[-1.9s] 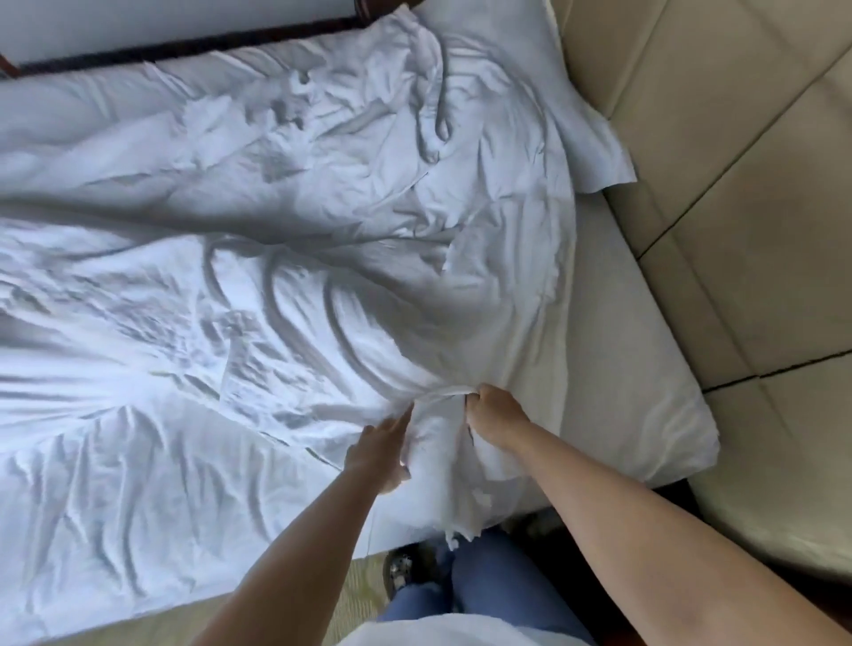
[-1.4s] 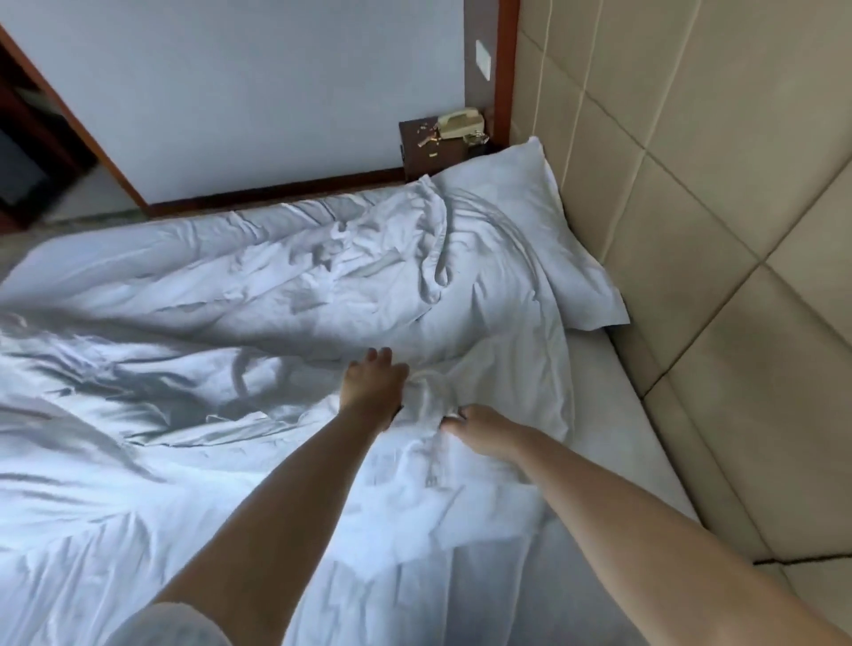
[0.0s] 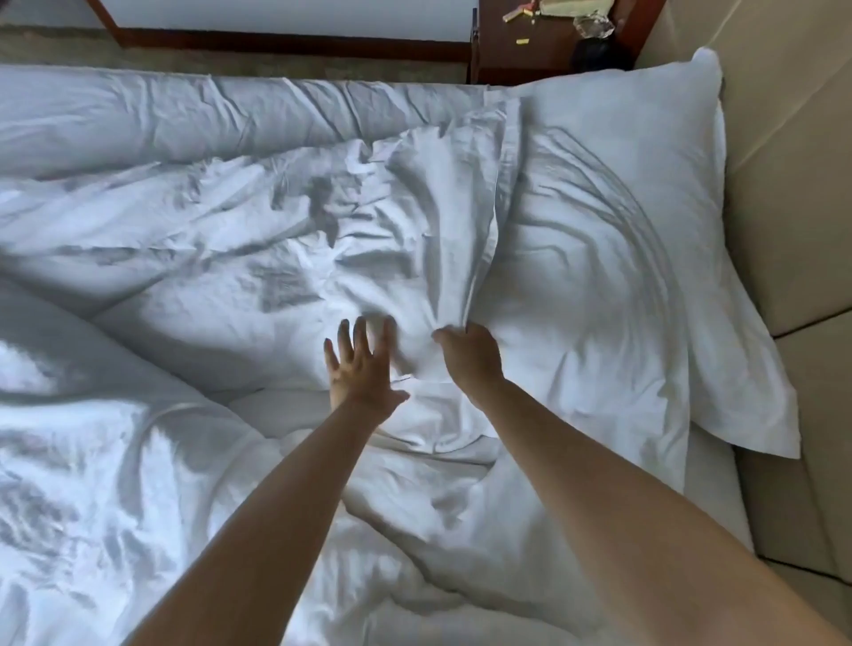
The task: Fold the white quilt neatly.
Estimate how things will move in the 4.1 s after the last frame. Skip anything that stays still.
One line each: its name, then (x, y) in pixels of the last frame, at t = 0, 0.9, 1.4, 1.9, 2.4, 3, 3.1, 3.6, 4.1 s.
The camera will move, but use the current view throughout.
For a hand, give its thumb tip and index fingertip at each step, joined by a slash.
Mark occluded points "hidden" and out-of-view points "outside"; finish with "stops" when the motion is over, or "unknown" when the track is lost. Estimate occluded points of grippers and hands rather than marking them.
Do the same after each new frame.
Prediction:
white quilt: (266, 346) (222, 520) (302, 510) (326, 443) (277, 498) (174, 556) (174, 556) (181, 553) outside
left hand: (405, 388)/(381, 314) (525, 474)/(537, 417) (495, 503)/(514, 412) (494, 572)/(520, 520) (464, 573)/(499, 494) outside outside outside outside
right hand: (434, 328)/(440, 341) (796, 351)/(786, 317) (624, 423)/(627, 409) (605, 492)/(612, 456) (593, 542)/(576, 484) outside/(375, 642) outside outside outside

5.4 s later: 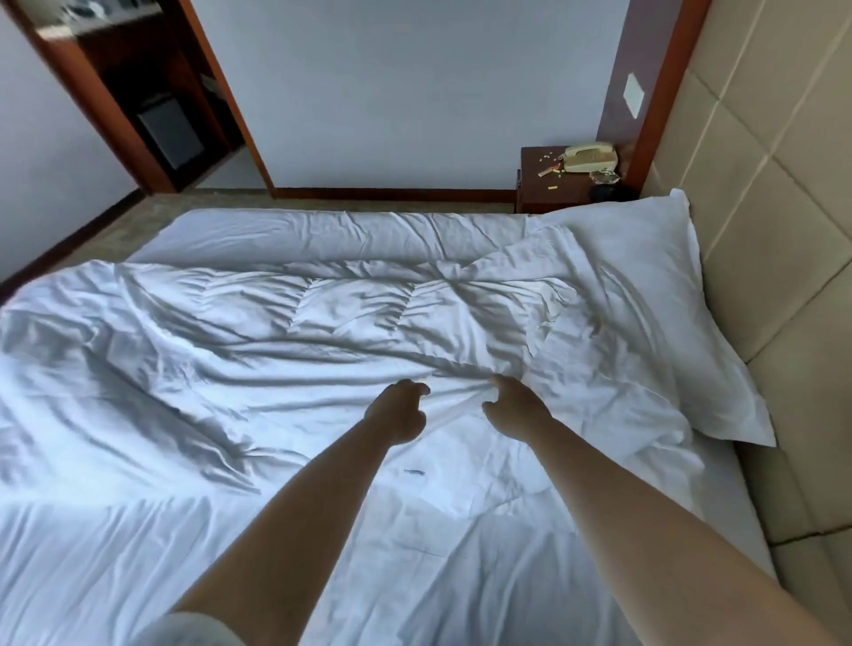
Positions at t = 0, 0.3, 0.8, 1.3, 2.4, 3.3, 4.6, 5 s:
white quilt: (339, 366) (324, 341) stops
left hand: (412, 405)/(425, 380) (304, 465)/(324, 435) outside/(35, 492) outside outside outside (80, 119)/(96, 117) (167, 108)/(180, 108)
right hand: (489, 399)/(491, 371) (385, 444)/(386, 411) (66, 514)/(86, 466) outside outside outside (76, 130)/(93, 121) (163, 118)/(177, 114)

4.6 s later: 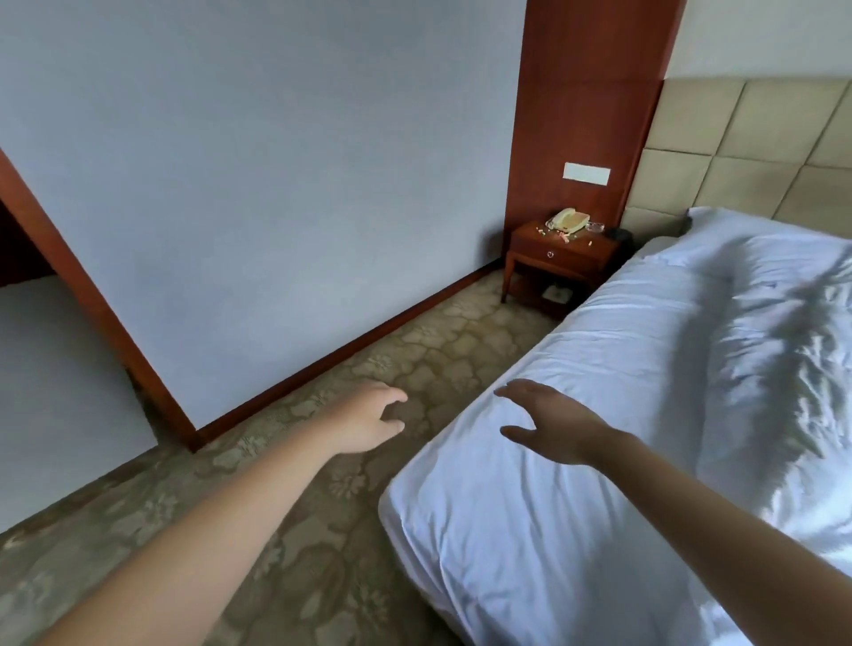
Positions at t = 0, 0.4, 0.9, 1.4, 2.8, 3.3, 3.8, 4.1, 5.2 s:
white quilt: (792, 386) (792, 386) (792, 386) (792, 386) outside outside outside outside outside
left hand: (406, 420)/(410, 393) (416, 313)/(430, 303) (465, 269)/(483, 267) (563, 270)/(582, 275) outside outside (763, 379)/(772, 381) (837, 379)/(840, 381) (832, 442)/outside
right hand: (501, 424)/(493, 384) (459, 325)/(464, 308) (491, 290)/(506, 282) (578, 289)/(595, 287) outside (842, 460)/(842, 460) (726, 441)/(749, 433) (813, 433)/(837, 439) (793, 467)/(849, 493)

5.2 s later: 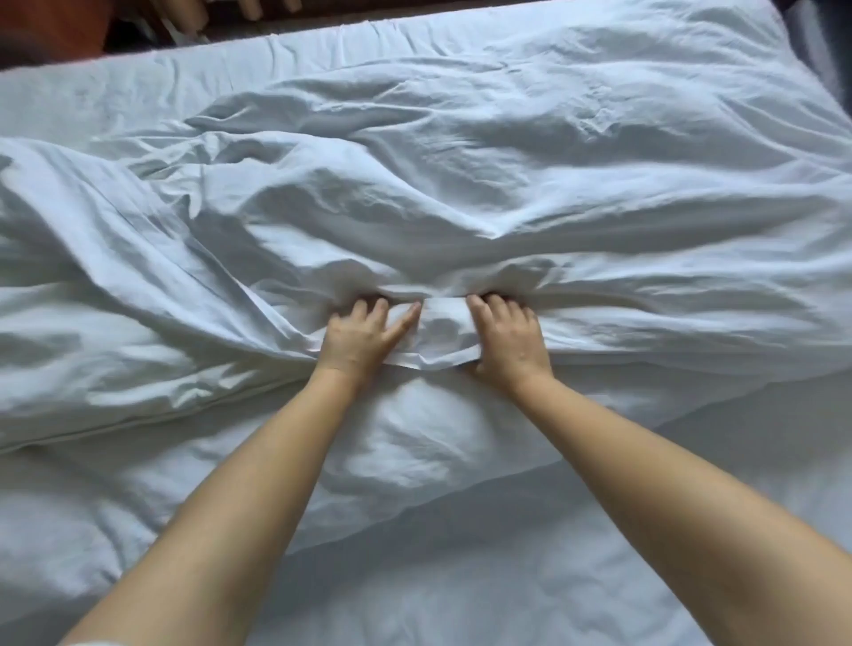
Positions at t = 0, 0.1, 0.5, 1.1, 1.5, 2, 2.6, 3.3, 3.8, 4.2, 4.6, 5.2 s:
white quilt: (399, 246) (401, 244) (387, 247) (380, 273) (345, 266) (345, 266) (345, 266) (277, 290) (227, 330) (142, 372) (41, 439) outside
left hand: (383, 342)/(416, 304) (377, 313)/(403, 297) (373, 378)/(387, 378) outside/(362, 612) outside outside outside (19, 549)/(86, 522) outside outside outside outside
right hand: (467, 366)/(477, 308) (464, 376)/(466, 303) (487, 343)/(477, 330) (546, 640)/(497, 553) outside outside (59, 600)/(83, 523) (163, 414)/(225, 389) outside outside outside outside

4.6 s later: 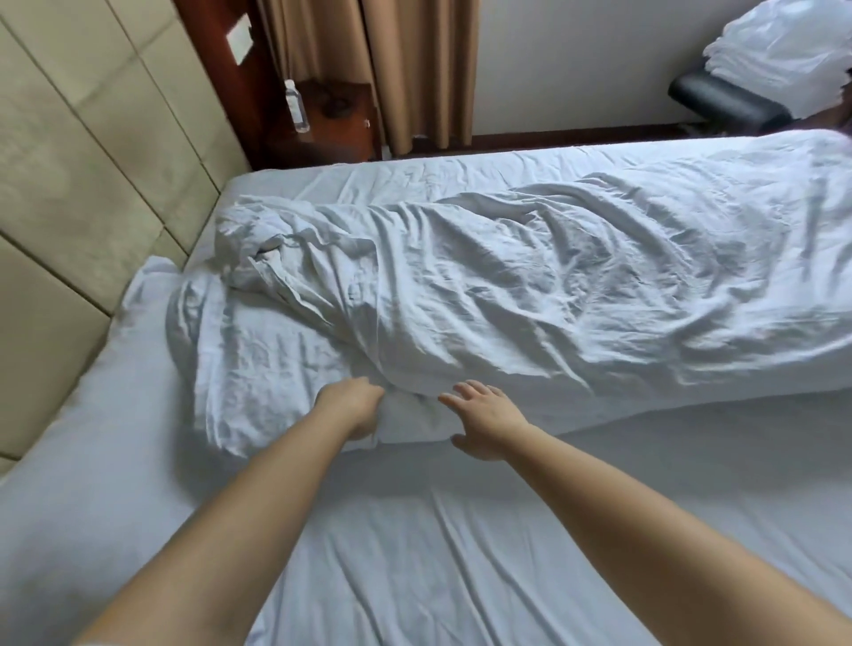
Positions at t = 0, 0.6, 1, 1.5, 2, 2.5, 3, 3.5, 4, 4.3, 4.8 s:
white quilt: (546, 300) (477, 291) (441, 279) (442, 265) (461, 308) (447, 320) (434, 315) (381, 335) (356, 337) (354, 341) (360, 329)
left hand: (363, 405)/(377, 395) (299, 330)/(296, 306) (284, 265)/(233, 268) (256, 259)/(252, 234) (231, 432)/(219, 424) (221, 380)/(195, 338) (182, 369)/(174, 366) (1, 499)/(30, 489) (98, 458)/(86, 473) (94, 447)/(80, 485) (104, 451)/(56, 452)
right hand: (450, 432)/(438, 387) (357, 352)/(368, 312) (327, 320)/(344, 278) (346, 274)/(345, 234) (325, 429)/(310, 415) (300, 435)/(288, 419) (279, 412)/(272, 386) (254, 457)/(255, 407) (234, 432)/(232, 428) (260, 508)/(265, 506) (233, 432)/(234, 392)

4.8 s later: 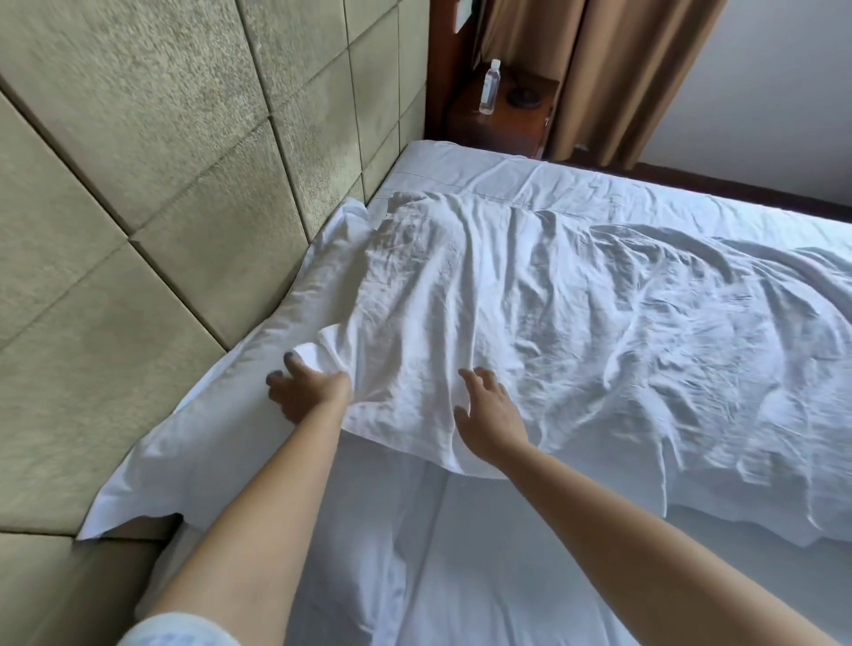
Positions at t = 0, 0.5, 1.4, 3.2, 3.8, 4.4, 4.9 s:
white quilt: (632, 353) (637, 356) (649, 352) (629, 459) (584, 478) (594, 474) (581, 492)
left hand: (334, 377)/(292, 363) (408, 367)/(390, 364) (432, 418)/(412, 405) (315, 491)/(313, 495) (360, 602)/(369, 527) (315, 509)/(294, 454) (343, 554)/(363, 535)
right hand: (460, 404)/(462, 365) (446, 401)/(465, 367) (502, 450)/(488, 407) (308, 580)/(324, 526) (313, 473)/(395, 418) (455, 466)/(465, 446) (328, 483)/(402, 429)

